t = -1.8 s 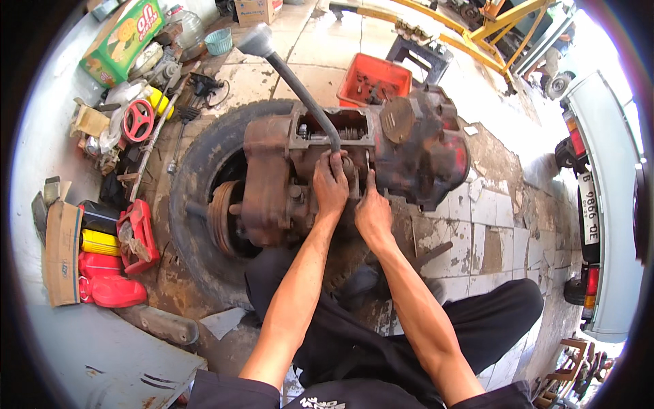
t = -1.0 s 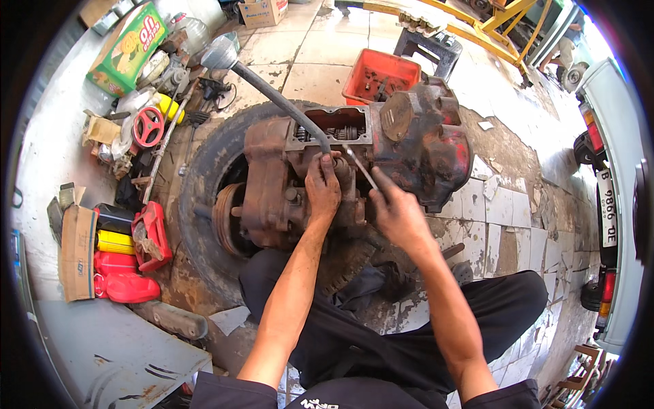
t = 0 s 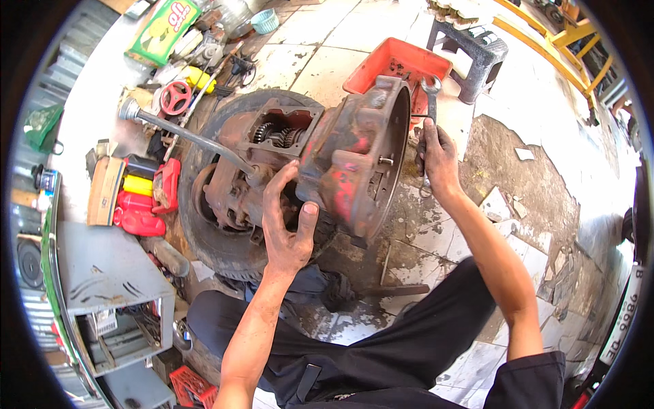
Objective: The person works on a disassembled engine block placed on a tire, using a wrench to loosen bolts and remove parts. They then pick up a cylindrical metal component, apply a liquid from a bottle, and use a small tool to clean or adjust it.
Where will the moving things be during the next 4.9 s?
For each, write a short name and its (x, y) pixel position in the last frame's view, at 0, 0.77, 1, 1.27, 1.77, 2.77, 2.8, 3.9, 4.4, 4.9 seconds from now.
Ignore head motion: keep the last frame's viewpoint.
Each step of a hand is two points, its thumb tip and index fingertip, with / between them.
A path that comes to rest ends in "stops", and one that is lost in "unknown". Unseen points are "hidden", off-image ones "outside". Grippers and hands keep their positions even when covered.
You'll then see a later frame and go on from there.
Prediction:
steel combination wrench: (430, 123) (402, 178) (418, 179) (414, 186) (425, 239) (412, 189) (408, 192) (426, 191) stops
thin metal scraper tool: hidden hidden hidden hidden hidden (417, 234) (418, 229) (418, 192) (423, 206) (423, 206)
left hand: (312, 203)/(294, 168) (374, 184)/(333, 142) (382, 181)/(341, 138) (375, 183)/(338, 136) (363, 233)/(334, 218) (407, 214)/(399, 215) (408, 209)/(399, 211) (447, 235)/(434, 229) (461, 244)/(450, 233) (478, 240)/(464, 227)
right hand: (427, 119)/(422, 140) (398, 178)/(402, 187) (415, 175)/(423, 181) (415, 183)/(426, 189) (427, 236)/(435, 237) (410, 194)/(407, 190) (408, 195)/(406, 192) (428, 195)/(423, 193) (491, 227)/(479, 217) (491, 234)/(476, 217)

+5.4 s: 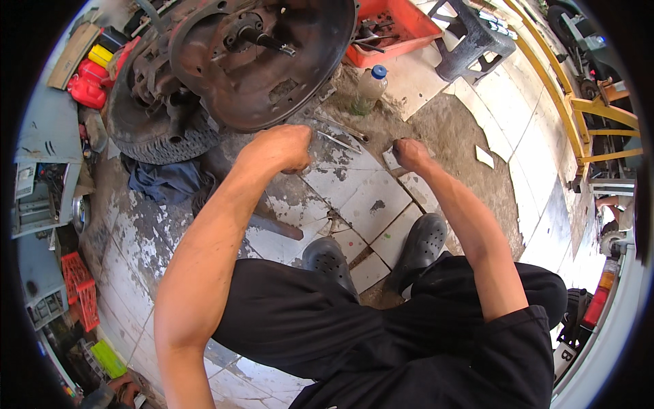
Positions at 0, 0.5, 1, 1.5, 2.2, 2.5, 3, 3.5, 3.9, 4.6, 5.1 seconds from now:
clutch fork with cylindrical release bearing: (368, 33) (368, 33) (368, 33) (368, 33) (368, 33) (368, 33) (362, 42) (364, 45) (362, 47) (396, 9) (410, 15)
left hand: (303, 163)/(303, 144) (319, 143)/(322, 132) (343, 119)/(344, 116) (308, 98)/(297, 98) (291, 74)/(282, 99) (363, 40)/(342, 50) (386, 63)/(369, 53) (370, 76)/(354, 65) (374, 79)/(358, 68) (374, 83)/(358, 69) (371, 57)/(350, 44)
right hand: (398, 152)/(398, 149) (349, 127)/(352, 134) (334, 144)/(333, 143) (315, 143)/(322, 134) (303, 94)/(309, 91) (363, 21)/(364, 27) (374, 40)/(375, 35) (365, 44)/(380, 44) (356, 51)/(372, 50) outside/(396, 8) (423, 5)/(415, 14)

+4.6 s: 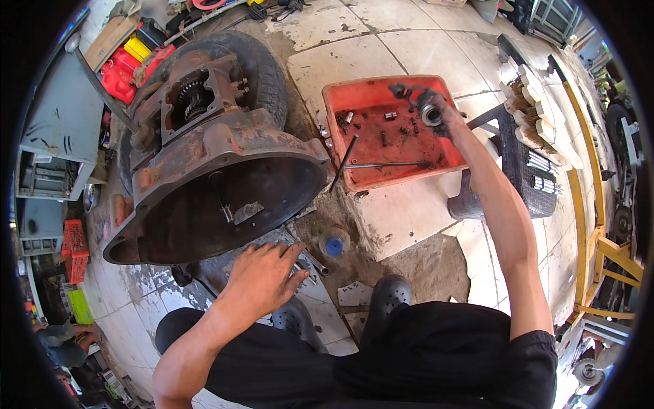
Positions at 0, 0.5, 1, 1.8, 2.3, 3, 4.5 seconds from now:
clutch fork with cylindrical release bearing: (428, 107) (431, 136) (353, 244) (325, 233) (329, 248) (275, 306) (276, 270)
left hand: (305, 275)/(300, 246) (309, 248)/(297, 217) (307, 269)/(287, 238) (277, 279)/(252, 245) (267, 296)/(245, 278) (264, 359)/(242, 330) (259, 290)/(255, 272)
right hand: (433, 97)/(428, 107) (449, 133)/(436, 140) (365, 256)/(366, 255) (335, 256)/(333, 226) (342, 289)/(330, 239) (302, 334)/(270, 297) (346, 257)/(348, 215)

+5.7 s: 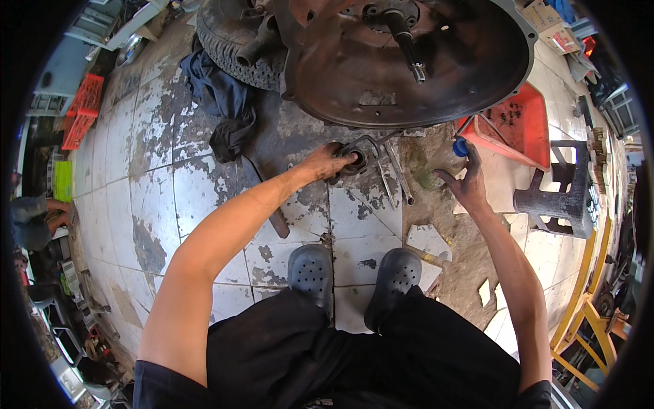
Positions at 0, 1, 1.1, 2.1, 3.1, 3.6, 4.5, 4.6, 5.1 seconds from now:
clutch fork with cylindrical release bearing: (353, 160) (358, 174) (357, 173) (381, 194) (381, 194) (380, 189) (344, 177) (340, 175) (323, 182)
plastic bottle with blue cap: (446, 160) (440, 174) (440, 173) (428, 234) (428, 231) (422, 227) (457, 164) stops
left hand: (359, 158)/(345, 150) (377, 184)/(350, 173) (375, 183)/(348, 176) (375, 203)/(388, 167) (375, 205)/(391, 162) (377, 201)/(389, 162) (342, 185)/(349, 159) (334, 187)/(341, 157) (303, 187)/(298, 179)
right hand: (437, 174)/(467, 141) (433, 189)/(454, 158) (431, 188)/(453, 156) (410, 236)/(393, 190) (416, 239)/(392, 195) (411, 227)/(393, 182) (449, 181)/(477, 165) (434, 194)/(441, 200) (386, 195)/(392, 185)

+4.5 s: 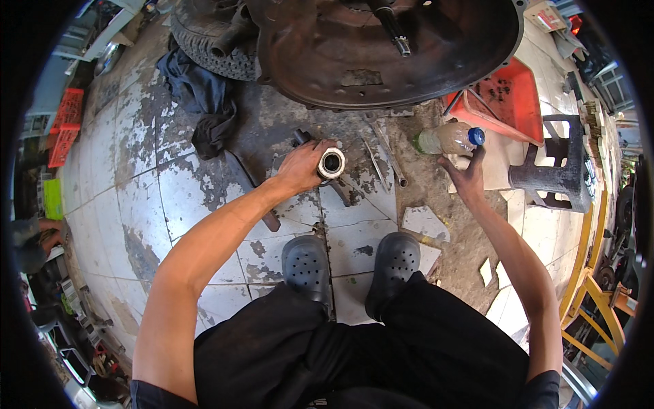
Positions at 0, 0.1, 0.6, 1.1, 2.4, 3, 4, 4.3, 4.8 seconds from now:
clutch fork with cylindrical release bearing: (331, 164) (327, 162) (310, 172) (321, 174) (319, 180) (283, 150) (274, 131) (276, 132) (262, 138)
thin metal scraper tool: (374, 163) (374, 163) (368, 159) (387, 169) (500, 155) (342, 204) (312, 187) (312, 155) (296, 185)
left hand: (330, 173)/(335, 144) (322, 175)/(326, 143) (290, 179)/(284, 171) (327, 152)/(322, 162) (313, 157)/(338, 150) (259, 125)/(278, 125) (255, 109)/(275, 108) (255, 108)/(270, 108) (246, 113)/(270, 111)
right hand: (440, 159)/(468, 142) (425, 175)/(433, 180) (376, 179)/(381, 169) (384, 176)/(377, 169) (510, 146)/(474, 132) (343, 202)/(324, 176) (300, 179)/(292, 150) (301, 156)/(293, 140) (284, 166)/(280, 157)

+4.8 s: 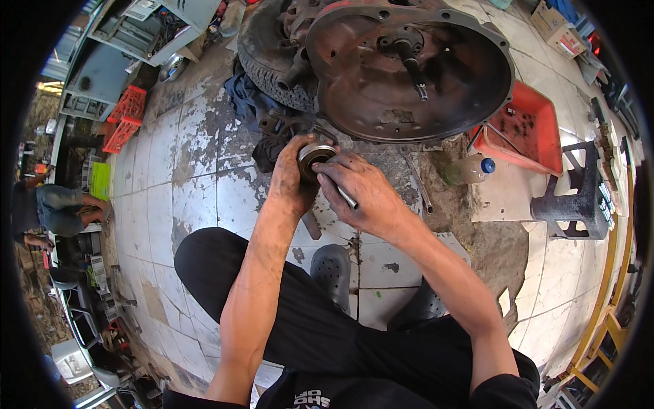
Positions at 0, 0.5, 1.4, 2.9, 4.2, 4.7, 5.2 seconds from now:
thin metal scraper tool: (337, 187) (334, 173) (350, 192) (359, 188) (363, 195) (337, 229) (333, 224)
left hand: (306, 139)/(323, 140) (313, 137)/(323, 140) (314, 147)/(307, 137) (299, 137)/(311, 134) (297, 129)/(309, 128) stops
right hand: (331, 177)/(329, 171) (330, 185)/(326, 171) (342, 196)/(341, 181) (348, 186)/(348, 171) (358, 205)/(347, 167) (338, 214)/(325, 191) (334, 218)/(319, 189)

